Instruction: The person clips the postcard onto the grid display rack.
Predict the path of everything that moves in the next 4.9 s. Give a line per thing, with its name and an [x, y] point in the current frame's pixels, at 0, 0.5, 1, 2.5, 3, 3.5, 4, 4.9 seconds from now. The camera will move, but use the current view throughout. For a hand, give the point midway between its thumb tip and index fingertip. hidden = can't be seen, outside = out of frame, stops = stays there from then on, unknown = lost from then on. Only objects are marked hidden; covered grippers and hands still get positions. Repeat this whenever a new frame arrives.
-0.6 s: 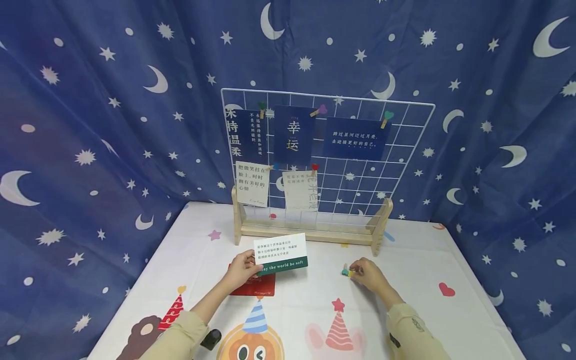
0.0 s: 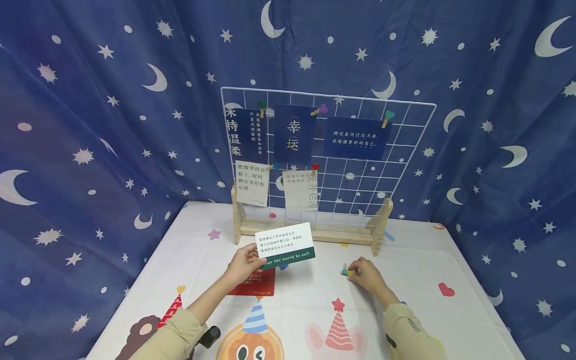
white and green postcard: [286, 246] [291, 243] [295, 238] [318, 217] [326, 208] [332, 199] [344, 192] [361, 185]
yellow heart clothespin: [351, 272] [351, 274] [355, 270] [363, 250] [367, 247] [375, 234] [386, 217] [399, 172]
left hand: [265, 254] [271, 252] [274, 247] [298, 225] [305, 217] [311, 207] [323, 200] [337, 190]
right hand: [348, 275] [350, 275] [353, 271] [360, 250] [365, 246] [373, 232] [384, 215] [407, 167]

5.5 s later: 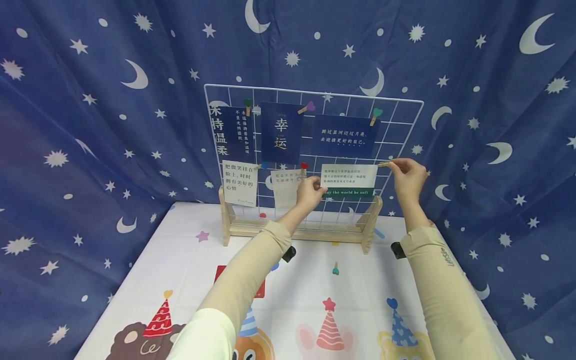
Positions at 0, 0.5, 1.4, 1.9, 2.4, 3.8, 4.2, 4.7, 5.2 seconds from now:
left hand: [324, 185] [321, 185] [321, 183] [321, 185] [318, 187] [312, 194] [310, 199] [304, 208] [295, 221]
right hand: [391, 160] [384, 163] [379, 163] [381, 163] [385, 164] [382, 176] [380, 182] [378, 193] [374, 206]

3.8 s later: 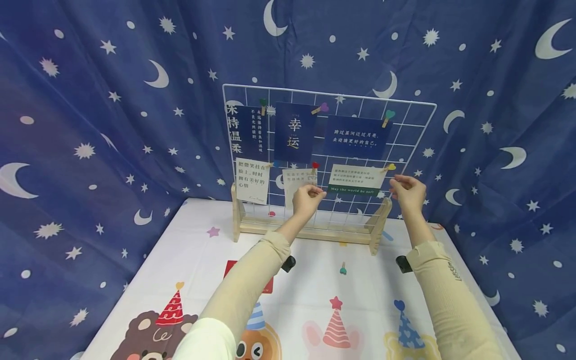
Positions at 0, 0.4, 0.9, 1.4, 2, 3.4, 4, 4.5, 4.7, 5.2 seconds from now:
left hand: [322, 193] [320, 198] [314, 207] [305, 219] [287, 228] [247, 262] [242, 271] [238, 274] stops
right hand: [392, 177] [390, 183] [388, 194] [384, 206] [376, 225] [352, 262] [348, 264] stops

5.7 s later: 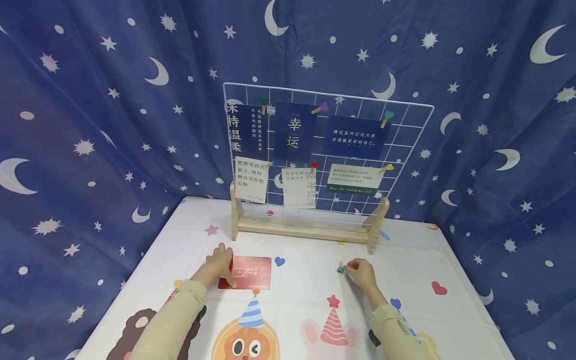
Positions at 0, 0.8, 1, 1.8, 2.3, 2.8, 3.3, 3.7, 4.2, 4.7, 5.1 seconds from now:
red postcard: [247, 273] [246, 266] [248, 263] [251, 254] [255, 258] [259, 260] [268, 259] [271, 260] [279, 255] [295, 260] [303, 255]
teal heart clothespin: [340, 268] [341, 267] [341, 268] [340, 264] [340, 263] [341, 262] [346, 260] [351, 261] [353, 264] [360, 256] [358, 253]
left hand: [233, 272] [231, 258] [232, 259] [235, 255] [239, 256] [244, 259] [253, 258] [255, 255] [262, 254] [276, 258] [284, 258]
right hand: [346, 267] [345, 266] [345, 267] [341, 268] [342, 269] [344, 266] [349, 264] [355, 262] [357, 264] [361, 258] [360, 254]

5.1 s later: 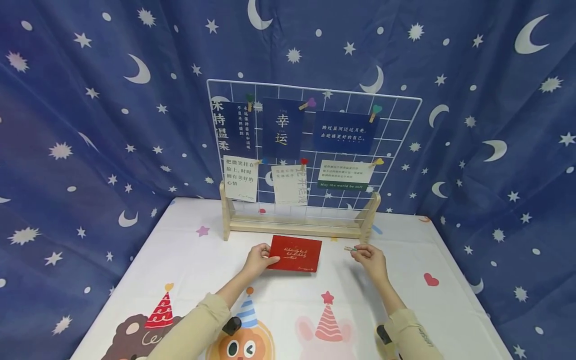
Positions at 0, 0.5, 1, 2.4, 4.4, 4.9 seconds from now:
red postcard: [295, 253] [301, 249] [302, 241] [320, 219] [336, 207] hidden
teal heart clothespin: [350, 249] [350, 242] [356, 238] [370, 211] [365, 196] hidden
left hand: [276, 257] [280, 253] [283, 248] [301, 224] [316, 211] unknown
right hand: [353, 249] [353, 242] [359, 237] [370, 208] [368, 193] unknown

